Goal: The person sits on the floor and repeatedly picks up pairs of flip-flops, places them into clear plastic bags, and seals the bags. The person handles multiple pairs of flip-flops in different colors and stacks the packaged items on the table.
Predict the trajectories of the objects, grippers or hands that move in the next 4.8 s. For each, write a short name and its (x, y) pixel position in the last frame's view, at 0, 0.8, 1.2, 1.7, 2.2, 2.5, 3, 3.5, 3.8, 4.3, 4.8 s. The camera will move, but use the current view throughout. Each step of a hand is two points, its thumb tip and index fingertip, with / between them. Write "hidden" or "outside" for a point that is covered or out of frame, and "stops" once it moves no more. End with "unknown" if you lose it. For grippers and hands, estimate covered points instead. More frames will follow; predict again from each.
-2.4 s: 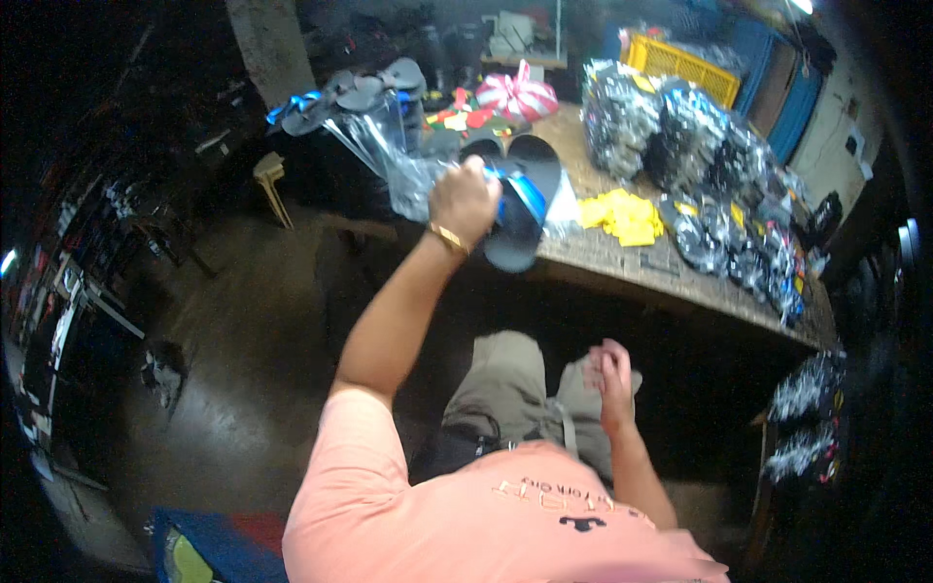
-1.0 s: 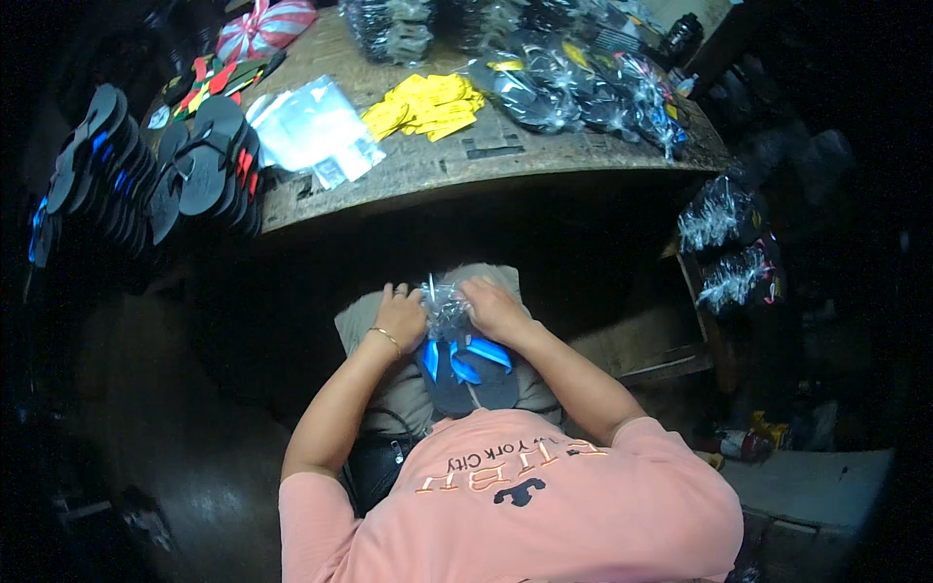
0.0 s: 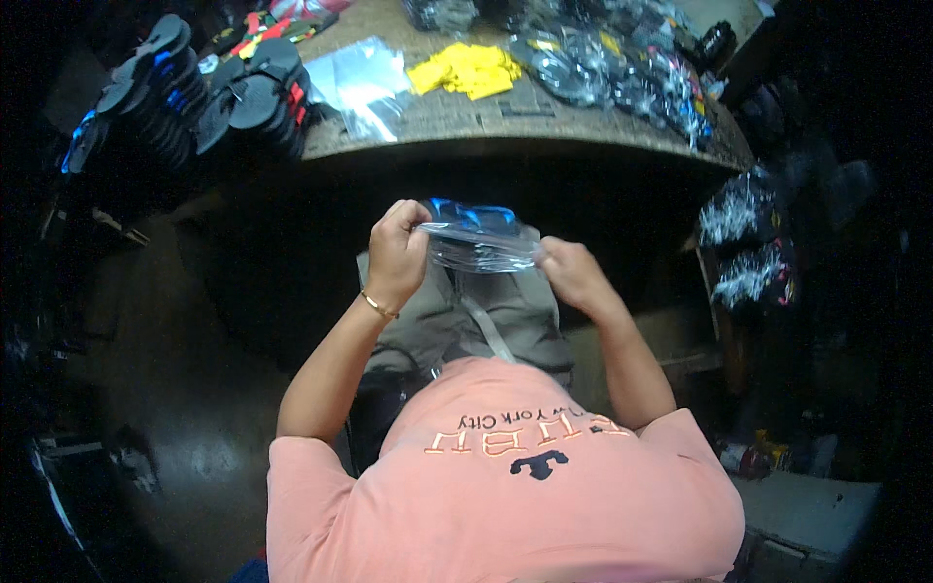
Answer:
black flip-flops with blue straps: (471, 229) (427, 302) (419, 298) (473, 305) (493, 303) (486, 294) (493, 299) (549, 268) (552, 278) (551, 275) (541, 276)
clear plastic bag: (478, 243) (451, 297) (435, 296) (487, 304) (500, 306) (495, 296) (504, 303) (547, 278) (546, 283) (545, 278) (535, 277)
yellow paper label: hidden (493, 111) (579, 185) (465, 279) (471, 276) (468, 275) (464, 267) (575, 268) (579, 301) stops
left hand: (430, 244)/(434, 235) (531, 337)/(520, 334) (503, 274)/(501, 287) (582, 350)/(575, 344) (610, 364)/(609, 356) (610, 357)/(613, 345) (511, 285)/(503, 298) (531, 307)/(531, 302) (516, 299)/(506, 306) (523, 291)/(519, 302) (496, 284)/(509, 284)
right hand: (542, 265)/(546, 275) (496, 143)/(495, 124) (591, 206)/(584, 194) (510, 313)/(495, 279) (579, 339)/(586, 322) (546, 302)/(554, 288) (586, 294)/(587, 297) (541, 289)/(537, 286) (527, 313)/(527, 304) (534, 301)/(538, 283) (515, 309)/(523, 299)

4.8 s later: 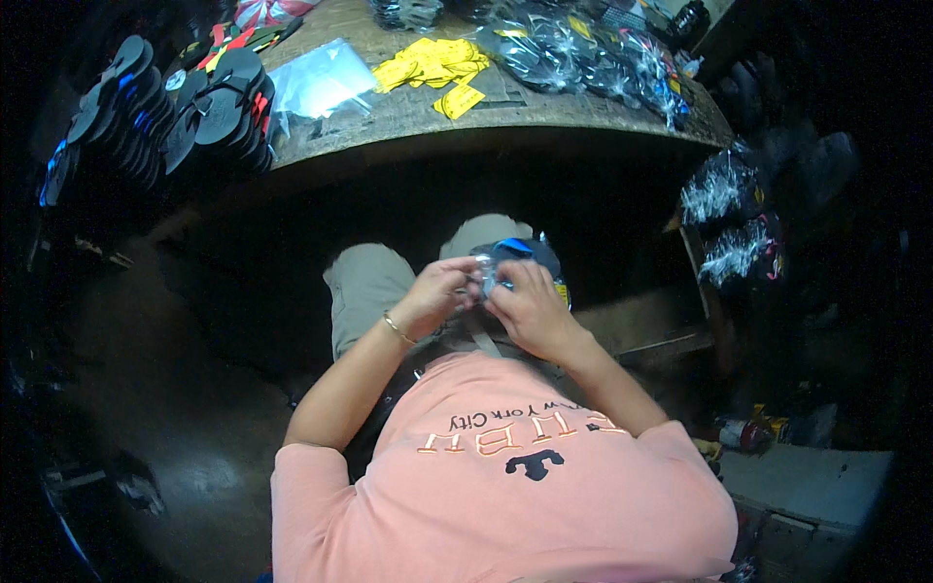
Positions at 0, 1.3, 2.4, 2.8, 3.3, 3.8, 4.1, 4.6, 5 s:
black flip-flops with blue straps: (522, 268) (549, 256) (567, 35) stops
clear plastic bag: (516, 270) (546, 257) (568, 37) stops
all-black flip-flops: (213, 105) (213, 105) (213, 105) (213, 105) (213, 105) (213, 105) (213, 105) (223, 99) (394, 219)
clear plastic bag: hidden hidden (450, 194) (505, 264) (461, 245) (415, 241) (223, 211) (232, 207) (367, 326)
left hand: (475, 279)/(489, 279) (516, 251)/(523, 251) (443, 239)/(441, 240) (487, 264)/(485, 247) (415, 226)/(409, 227) (446, 235)/(451, 242) (116, 226)/(125, 224) (215, 94)/(201, 98) (386, 239)/(376, 243)
right hand: (497, 304)/(504, 293) (488, 312)/(496, 297) (517, 258)/(520, 221) (509, 255)/(513, 256) (538, 228)/(529, 231) (467, 236)/(477, 229) (468, 263)/(474, 257) (475, 279)/(478, 278) (463, 273)/(469, 219)

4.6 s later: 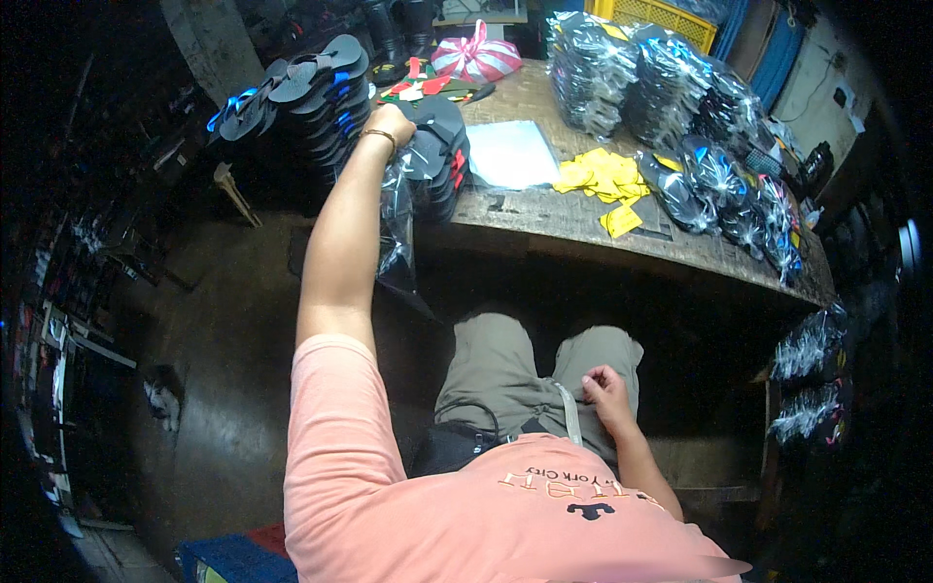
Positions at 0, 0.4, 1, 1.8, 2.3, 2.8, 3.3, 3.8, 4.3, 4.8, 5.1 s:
all-black flip-flops: (418, 136) (544, 307) (597, 382) (579, 406) (593, 406) (604, 362) (530, 356) (567, 354) (545, 341) (578, 380) (586, 371)
clear plastic bag: (397, 233) (491, 386) (532, 356) (644, 313) (607, 362) (598, 365) (557, 373) (587, 364) (554, 354) (595, 388) (594, 383)
yellow paper label: (621, 220) (621, 220) (621, 220) (621, 220) (621, 220) (621, 220) (621, 220) (621, 220) (658, 379) (572, 360) (561, 365)
left hand: (413, 129)/(398, 124) (535, 323)/(524, 322) (621, 397)/(631, 379) (600, 346)/(613, 334) (562, 354)/(572, 341) (559, 344)/(564, 346) (610, 436)/(596, 433) (631, 398)/(622, 405) (612, 370)/(606, 379) (649, 450)/(644, 445) (646, 459)/(642, 454)
right hand: (583, 379)/(585, 379) (583, 372)/(600, 328) (606, 408)/(617, 368) (633, 361)/(638, 358) (652, 384)/(635, 379) (641, 394)/(639, 411) (617, 248)/(628, 223) (649, 282)/(660, 265) (671, 374)/(664, 364) (580, 392)/(582, 364) (610, 419)/(609, 393)

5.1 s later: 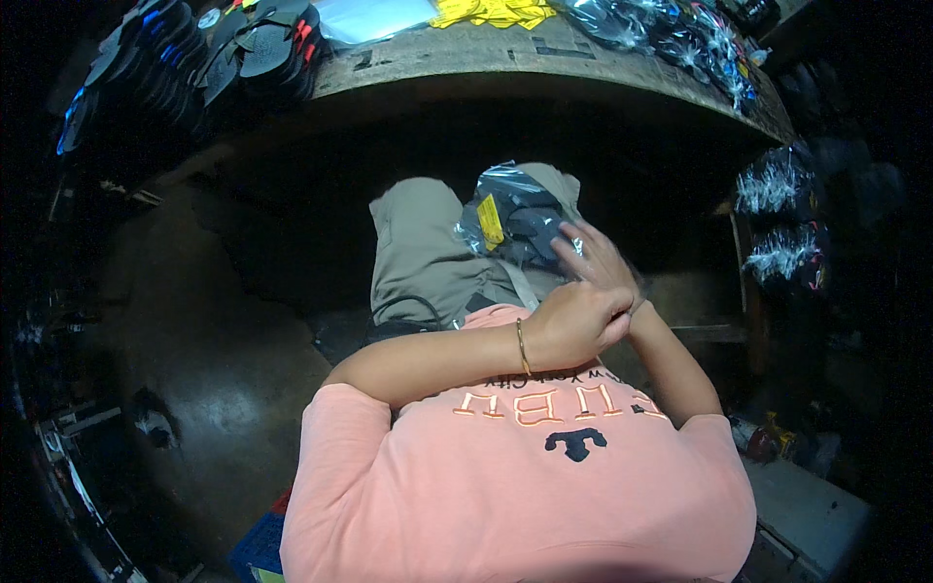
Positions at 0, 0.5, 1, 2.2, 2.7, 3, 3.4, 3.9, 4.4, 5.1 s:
all-black flip-flops: (522, 222) (513, 210) (530, 203) (545, 242) (537, 245) (566, 236) (636, 214) (620, 245) (612, 244) (610, 241)
clear plastic bag: (536, 233) (537, 221) (543, 214) (568, 245) (565, 248) (598, 222) (644, 222) (617, 248) (610, 245) (604, 243)
yellow paper label: (490, 222) (480, 215) (483, 190) (492, 240) (483, 236) (500, 240) (628, 195) (624, 258) (620, 255) (615, 250)
left hand: (623, 318)/(617, 311) (631, 306)/(624, 304) (647, 291)/(637, 292) (653, 307)/(648, 293) (522, 202)/(549, 182) (545, 190)/(541, 209) (573, 263)/(576, 254) (540, 249)/(535, 264) (558, 241)/(561, 252) (529, 224)/(540, 233)
right hand: (567, 272)/(558, 242) (562, 253)/(535, 229) (575, 225)/(581, 207) (620, 293)/(624, 274) (598, 251)/(598, 239) (626, 199)/(627, 200) (577, 246)/(575, 244) (555, 266)/(559, 255) (571, 256)/(581, 241) (532, 214)/(530, 219)

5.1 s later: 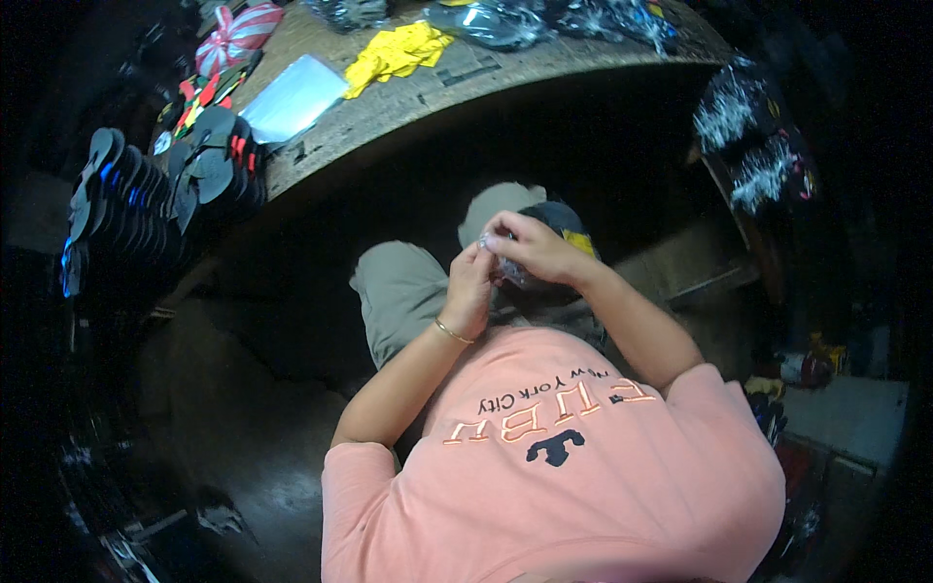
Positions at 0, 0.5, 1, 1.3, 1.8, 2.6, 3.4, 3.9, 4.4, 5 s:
all-black flip-flops: (551, 245) (560, 249) (556, 253) (522, 216) (374, 49) stops
clear plastic bag: (542, 251) (556, 252) (553, 256) (522, 222) (376, 53) stops
yellow paper label: (579, 245) (583, 247) (581, 246) (552, 192) (394, 24) stops
clear plastic bag: hidden hidden hidden hidden hidden (550, 226) (407, 268) (350, 302) (410, 288) (433, 270)
left hand: (492, 249)/(505, 253) (494, 271)/(493, 272) (499, 253)/(509, 253) (492, 234)/(510, 229) (391, 54)/(346, 47) (540, 223)/(542, 204) (360, 254)/(359, 253) (412, 290)/(388, 258) (450, 303)/(427, 253) (421, 261)/(427, 262)
right hand: (487, 240)/(489, 245) (507, 269)/(507, 265) (503, 276)/(504, 268) (557, 273)/(535, 247) (567, 246)/(569, 209) (548, 255)/(542, 219) (470, 202)/(453, 224) (450, 245)/(451, 253) (450, 263)/(449, 260) (448, 259)/(450, 254)

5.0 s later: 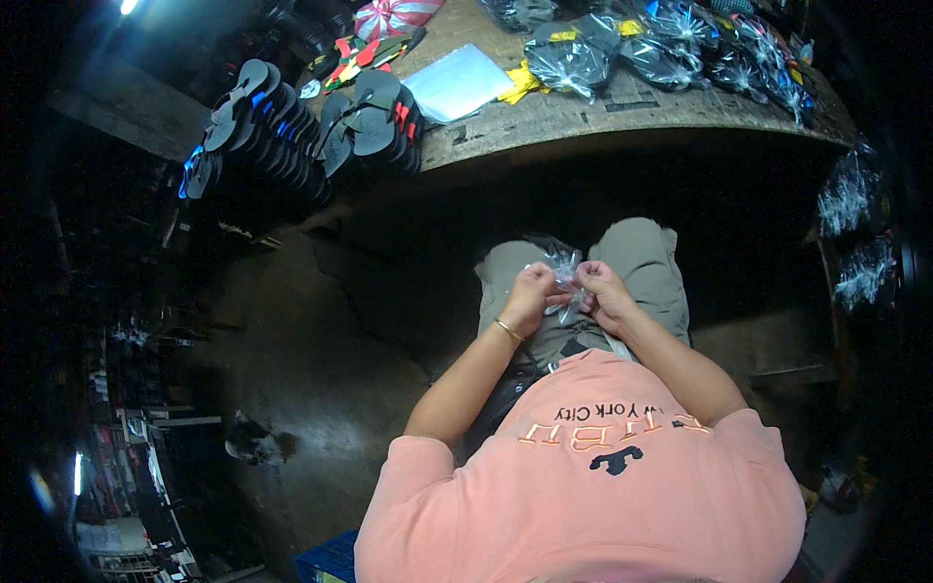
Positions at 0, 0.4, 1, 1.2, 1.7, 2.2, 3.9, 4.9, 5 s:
black flip-flops with dark green straps: (359, 117) (359, 117) (368, 113) (366, 111) (610, 302) (602, 306) (596, 299) (500, 309) (498, 309)
clear plastic bag: (557, 280) (222, 241) (298, 97) (279, 95) (465, 242) (611, 224) (601, 297) (528, 314) (527, 314)
bunch of yellow paper labels: (520, 82) (520, 82) (520, 82) (520, 82) (520, 82) (520, 82) (520, 82) (537, 81) (535, 94)
left hand: (548, 268)/(554, 271) (252, 141)/(248, 132) (352, 112)/(341, 119) (359, 119)/(360, 119) (537, 270)/(535, 243) (556, 208)/(553, 206) (563, 328)/(553, 332) (614, 326)/(605, 330) (612, 330)/(603, 334)
right hand: (574, 273)/(576, 269) (568, 286)/(569, 275) (582, 273)/(581, 269) (598, 251)/(593, 247) (652, 290)/(666, 259) (666, 225)/(676, 231) (651, 350)/(650, 356) (532, 96)/(536, 69) (539, 107)/(539, 78)

